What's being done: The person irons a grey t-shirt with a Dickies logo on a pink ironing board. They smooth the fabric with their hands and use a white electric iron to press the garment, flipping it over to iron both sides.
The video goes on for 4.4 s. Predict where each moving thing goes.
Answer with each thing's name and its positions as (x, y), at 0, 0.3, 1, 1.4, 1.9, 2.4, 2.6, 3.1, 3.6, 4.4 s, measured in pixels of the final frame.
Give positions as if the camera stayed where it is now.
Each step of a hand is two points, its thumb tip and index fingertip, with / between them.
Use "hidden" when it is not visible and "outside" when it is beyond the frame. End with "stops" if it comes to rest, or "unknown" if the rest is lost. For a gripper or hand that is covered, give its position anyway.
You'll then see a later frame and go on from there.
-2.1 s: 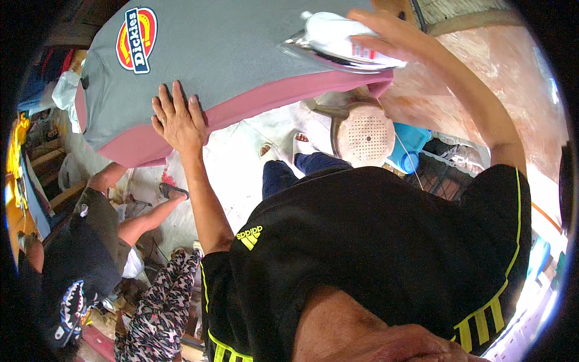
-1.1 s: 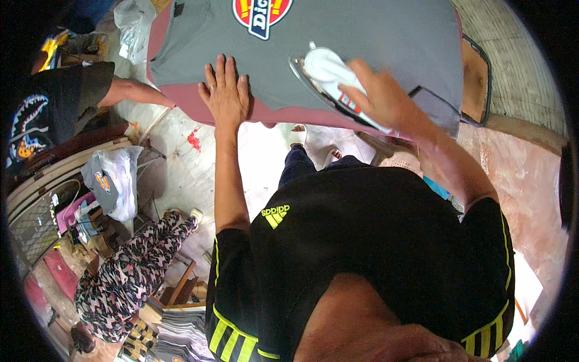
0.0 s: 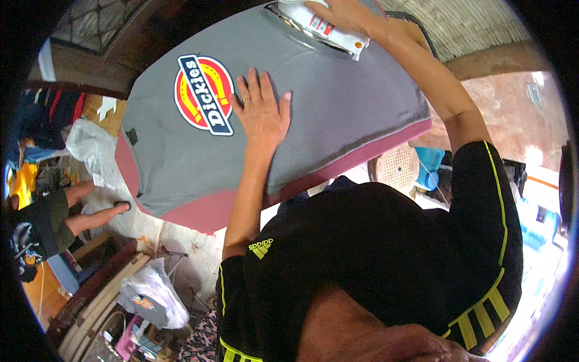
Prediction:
grey Dickies t-shirt: (271, 110) (270, 102) (309, 94) (309, 87) (303, 90) (307, 94) (313, 90) (325, 81) (332, 84) (281, 84)
white electric iron: (318, 27) (363, 84) (382, 29) (419, 103) (395, 91) (388, 99) (401, 104) (419, 62) (422, 58) (431, 52)
left hand: (288, 95)/(262, 74) (301, 80)/(276, 56) (360, 95)/(348, 62) (382, 87)/(372, 59) (335, 51)/(329, 31) (333, 50)/(325, 30) (332, 51)/(324, 31) (397, 73)/(407, 67) (403, 70)/(407, 70) (367, 99)/(367, 85)
right hand: (310, 9)/(314, 4) (372, 76)/(374, 63) (381, 0)/outside (434, 104)/(439, 94) (410, 100)/(411, 85) (408, 112)/(406, 95) (420, 115)/(420, 97) (426, 45)/(428, 42) (431, 37)/(440, 30) (396, 94)/(387, 82)

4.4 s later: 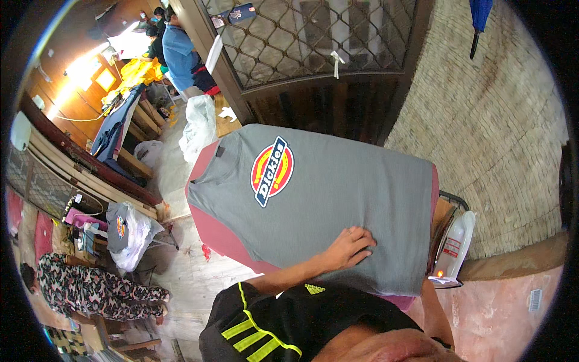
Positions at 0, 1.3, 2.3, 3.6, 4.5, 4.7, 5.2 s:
grey Dickies t-shirt: (321, 204) (295, 200) (308, 261) (285, 219) (310, 216) (323, 221) (342, 228)
left hand: (367, 255)/(374, 244) (239, 229)/(242, 213) (197, 241)/(201, 237) (213, 151)/(211, 152) (276, 172)/(272, 150) (286, 153)/(284, 138) (289, 140)/(288, 136)
right hand: (403, 268)/(404, 254) (444, 279)/(443, 265) (405, 345)/(409, 340) (299, 148)/(305, 143) (369, 161)/(374, 150) (431, 186)/(438, 179) (436, 174)/(438, 174)

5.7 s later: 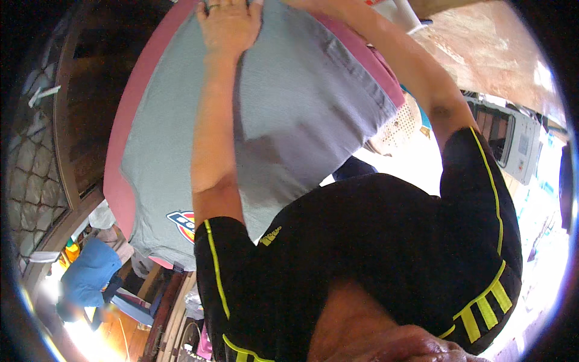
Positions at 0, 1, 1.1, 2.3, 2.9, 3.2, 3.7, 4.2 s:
grey Dickies t-shirt: (258, 122) (261, 117) (260, 115) (233, 119) (239, 126) (243, 122) (243, 123) (239, 135)
white electric iron: (396, 13) (396, 13) (396, 13) (313, 70) (260, 3) (296, 32) (348, 67) (271, 23)
left hand: (254, 5)/outside (236, 5)/outside (238, 5)/outside (223, 4)/outside (199, 25)/(180, 12) (201, 21)/(183, 7) (211, 18)/(191, 2) (201, 21)/(181, 8)
right hand: outside (391, 117)/(389, 113) (398, 107)/(395, 104) (327, 53)/(334, 27) outside outside (354, 45)/(362, 23) outside

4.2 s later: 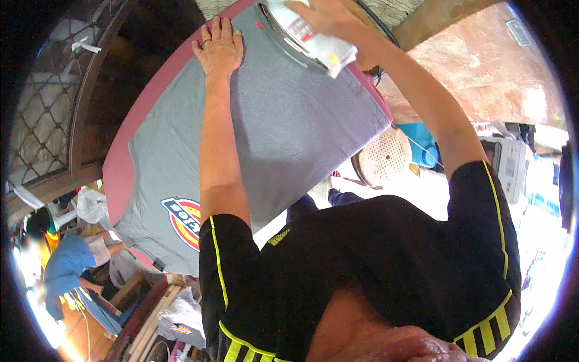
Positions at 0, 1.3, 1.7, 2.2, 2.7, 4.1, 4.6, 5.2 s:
grey Dickies t-shirt: (253, 136) (232, 142) (226, 150) (226, 153) (221, 151) (252, 138) (254, 137) (257, 162)
white electric iron: (308, 38) (286, 43) (234, 48) (169, 92) (184, 76) (323, 48) (341, 65) (295, 73)
left hand: (248, 28)/(235, 12) (162, 111)/(153, 101) (143, 116)/(140, 119) (137, 123)/(136, 123) (137, 124)/(135, 121) (237, 136)/(199, 130) (235, 138)/(198, 133) (232, 137)/(197, 136)
right hand: (300, 2)/(308, 3) (261, 28)/(273, 20) (218, 42)/(222, 29) (139, 98)/(148, 78) (154, 86)/(167, 69) (307, 31)/(316, 18) (335, 59)/(334, 48) (268, 72)/(268, 56)

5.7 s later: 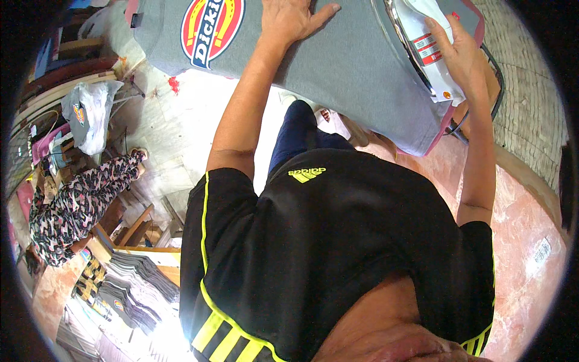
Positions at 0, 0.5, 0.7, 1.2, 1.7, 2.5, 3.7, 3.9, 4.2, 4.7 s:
grey Dickies t-shirt: (321, 50) (317, 49) (315, 48) (319, 19) (310, 29) (304, 29) (326, 31) (332, 30) (313, 29) (296, 15)
white electric iron: (425, 47) (428, 48) (420, 43) (418, 42) (418, 41) (420, 58) (413, 59) (432, 95) (424, 84) (313, 42)
right hand: (431, 22)/(435, 21) (433, 22)/(438, 21) (428, 22)/(435, 25) (428, 33)/(438, 29) (427, 32)/(438, 34) (428, 34)/(442, 37) (417, 57)/(426, 54) (442, 100)/(453, 86) (431, 81)/(439, 72) (303, 37)/(324, 28)

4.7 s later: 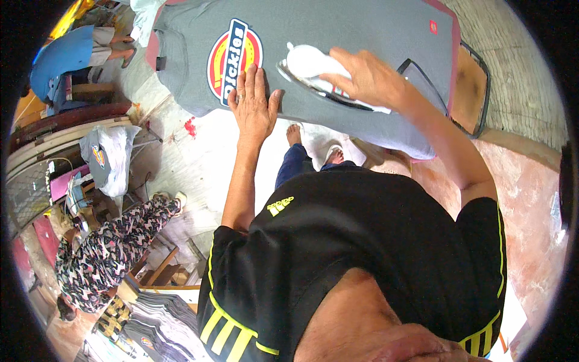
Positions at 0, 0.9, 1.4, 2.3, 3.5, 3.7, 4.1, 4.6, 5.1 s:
grey Dickies t-shirt: (308, 54) (304, 53) (306, 57) (280, 48) (269, 53) (280, 48) (286, 42) (297, 48) (292, 47)
white electric iron: (330, 78) outside outside (198, 2) (189, 9) outside outside (344, 9) outside
left hand: (278, 91)/(262, 71) (184, 7)/(174, 9) (178, 3)/(173, 7) (171, 19)/(169, 21) (165, 26)/(160, 25) (164, 26)/(159, 25) (204, 13)/(184, 8) (232, 1)/outside (220, 2)/(182, 4)
right hand: (322, 75)/(336, 64) outside outside outside (169, 3)/outside outside outside outside outside

